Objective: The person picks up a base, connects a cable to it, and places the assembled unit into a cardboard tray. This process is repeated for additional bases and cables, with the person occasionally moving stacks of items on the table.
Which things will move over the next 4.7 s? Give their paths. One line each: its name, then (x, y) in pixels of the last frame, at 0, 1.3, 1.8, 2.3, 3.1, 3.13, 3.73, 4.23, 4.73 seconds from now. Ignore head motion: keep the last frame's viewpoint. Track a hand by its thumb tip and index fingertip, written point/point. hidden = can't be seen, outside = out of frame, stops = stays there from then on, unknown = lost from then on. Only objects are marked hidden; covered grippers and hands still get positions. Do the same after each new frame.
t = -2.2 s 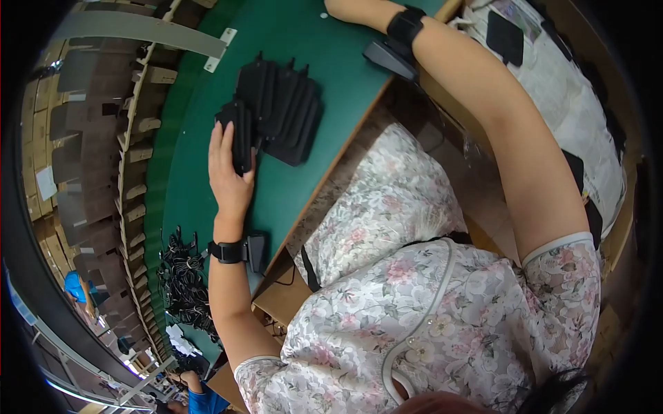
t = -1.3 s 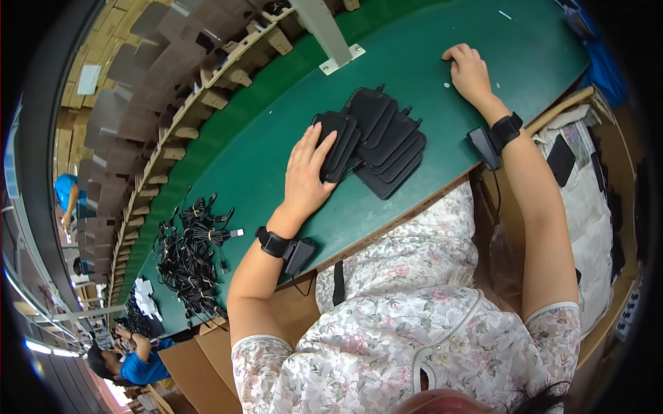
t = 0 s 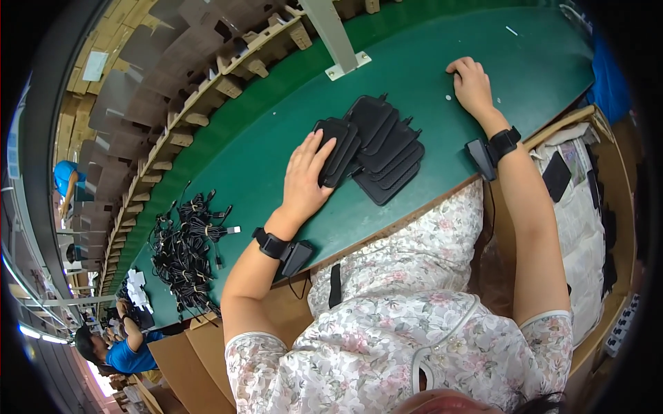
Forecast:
black square base pad: (330, 149) (330, 149) (330, 149) (319, 157) (315, 156) (315, 156) (315, 159) (313, 160) (328, 157)

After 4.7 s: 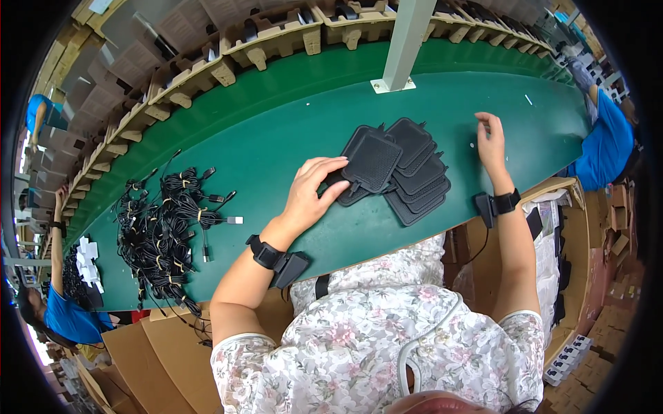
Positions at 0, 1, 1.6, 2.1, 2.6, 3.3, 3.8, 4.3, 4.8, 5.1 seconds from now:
black square base pad: (373, 161) (335, 143) (434, 88) outside hidden hidden hidden hidden hidden hidden
black coiled USB cable: (180, 184) (180, 184) (180, 184) (180, 184) (180, 184) (177, 192) (220, 155) (300, 95) (321, 114) (335, 127)
left hand: (343, 185)/(345, 164) (319, 157)/(318, 148) (333, 147)/(343, 142) (171, 200)/(163, 193) (156, 214)/(152, 211) (195, 192)/(193, 186) (220, 159)/(213, 146) (302, 130)/(311, 125) (309, 118)/(322, 104) (335, 133)/(345, 141)
right hand: (476, 127)/(473, 119) (355, 141)/(354, 125) (443, 74)/(444, 78) outside (427, 5)/outside (330, 47)/(318, 37) (275, 118)/(253, 106) (315, 91)/(317, 80) (335, 136)/(338, 122) (317, 145)/(291, 128)

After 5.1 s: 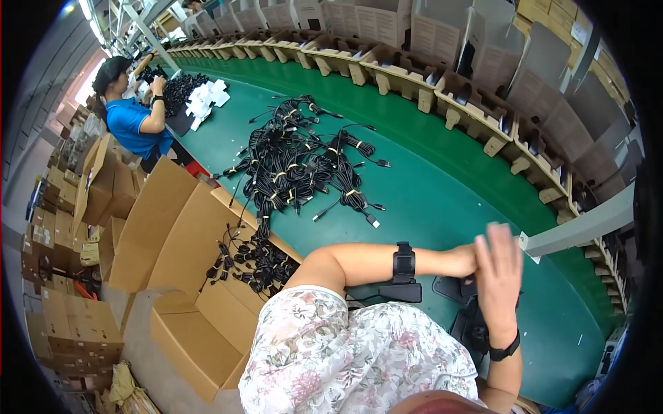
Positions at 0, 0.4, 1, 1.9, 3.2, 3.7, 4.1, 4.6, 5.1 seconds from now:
black square base pad: (478, 278) (478, 278) (478, 278) (478, 278) (482, 276) (584, 256) (580, 178) (574, 187) hidden
black coiled USB cable: (503, 258) (494, 277) hidden hidden hidden hidden hidden hidden hidden
left hand: (494, 258)/(490, 267) (487, 259)/(483, 256) (450, 209)/(451, 208) (444, 209)/(446, 208) (462, 272)/(488, 241) (404, 188)/(412, 164) (296, 131)/(292, 117) (301, 110)/(304, 104) (310, 107)/(309, 103)
right hand: (489, 258)/(498, 235) (509, 293)/(514, 270) (595, 230)/(594, 226) (577, 185)/(579, 187) (483, 273)/(494, 254) (596, 246)/(595, 251) (590, 183)/(595, 185) (581, 195)/(584, 192) (592, 224)/(596, 217)

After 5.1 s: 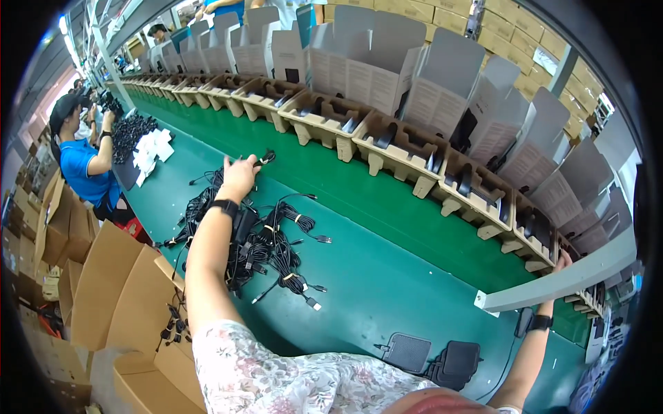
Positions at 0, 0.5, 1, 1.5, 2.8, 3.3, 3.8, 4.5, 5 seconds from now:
black square base pad: (407, 352) (407, 352) (407, 352) (407, 352) (407, 352) (407, 352) (407, 352) (407, 352) (390, 329)
black coiled USB cable: (259, 161) (428, 280) (445, 289) (479, 331) hidden hidden hidden hidden hidden
left hand: (254, 167)/(252, 162) (428, 285)/(423, 269) (443, 289)/(453, 292) (422, 307)/(428, 298) (405, 306)/(417, 292) (408, 303)/(419, 289) (405, 304)/(417, 290) (400, 316)/(413, 294) (359, 346)/(393, 316)
right hand: (561, 260)/(565, 252) (474, 319)/(489, 291) (463, 300)/(485, 280) (477, 339)/(487, 325) (521, 203)/(526, 199) (523, 207)/(529, 203) (525, 207)/(530, 211) (529, 210)/(535, 211) (477, 328)/(488, 311)

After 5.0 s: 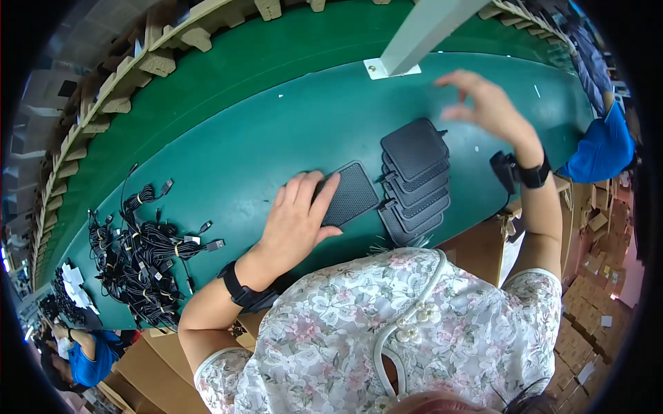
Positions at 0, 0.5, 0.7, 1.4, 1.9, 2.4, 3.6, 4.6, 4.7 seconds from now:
black square base pad: (346, 194) (333, 192) (327, 187) (271, 134) (243, 122) (216, 137) outside outside outside
black square base pad: (414, 149) (427, 111) (460, 37) outside hidden hidden outside stops
black coiled USB cable: hidden hidden hidden hidden hidden hidden (94, 218) (247, 30) (244, 38)
left hand: (338, 236)/(335, 177) (328, 209)/(310, 173) (316, 193)/(304, 171) (247, 147)/(244, 132) (242, 127)/(236, 124) (235, 204)/(241, 193) (99, 229)/(92, 224) (210, 136)/(236, 135) (215, 136)/(241, 134)
right hand: (449, 109)/(444, 81) (441, 115)/(445, 99) (468, 32)/(476, 35) outside (515, 38)/outside (243, 111)/(232, 100) outside (251, 53)/(267, 44) (247, 68)/(262, 55)

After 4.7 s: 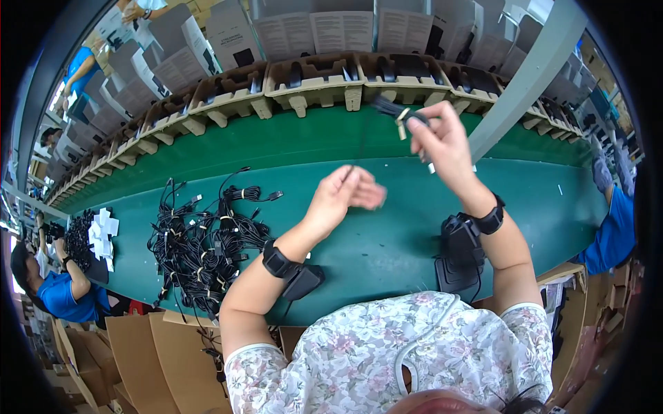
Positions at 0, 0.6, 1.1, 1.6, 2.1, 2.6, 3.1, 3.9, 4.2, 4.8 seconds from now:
black coiled USB cable: (401, 113) (378, 189) (423, 218) (501, 156) (468, 66) hidden hidden hidden hidden hidden
black coiled USB cable: (242, 194) (242, 194) (242, 194) (242, 194) (242, 194) (242, 194) (242, 194) (227, 203) (292, 182) (381, 176)
left hand: (359, 167)/(372, 174) (387, 202)/(391, 220) (411, 216)/(411, 231) (398, 197)/(401, 187) (278, 203)/(276, 188) (259, 211)/(256, 197) (268, 213)/(267, 197) (222, 201)/(222, 189) (287, 196)/(282, 183) (376, 166)/(390, 170)
right hand: (402, 132)/(408, 128) (402, 225)/(378, 197) (417, 232)/(410, 211) (495, 165)/(494, 148) (471, 71)/(468, 63) (464, 83)/(457, 69) (450, 66)/(454, 58) (490, 83)/(489, 75) unknown

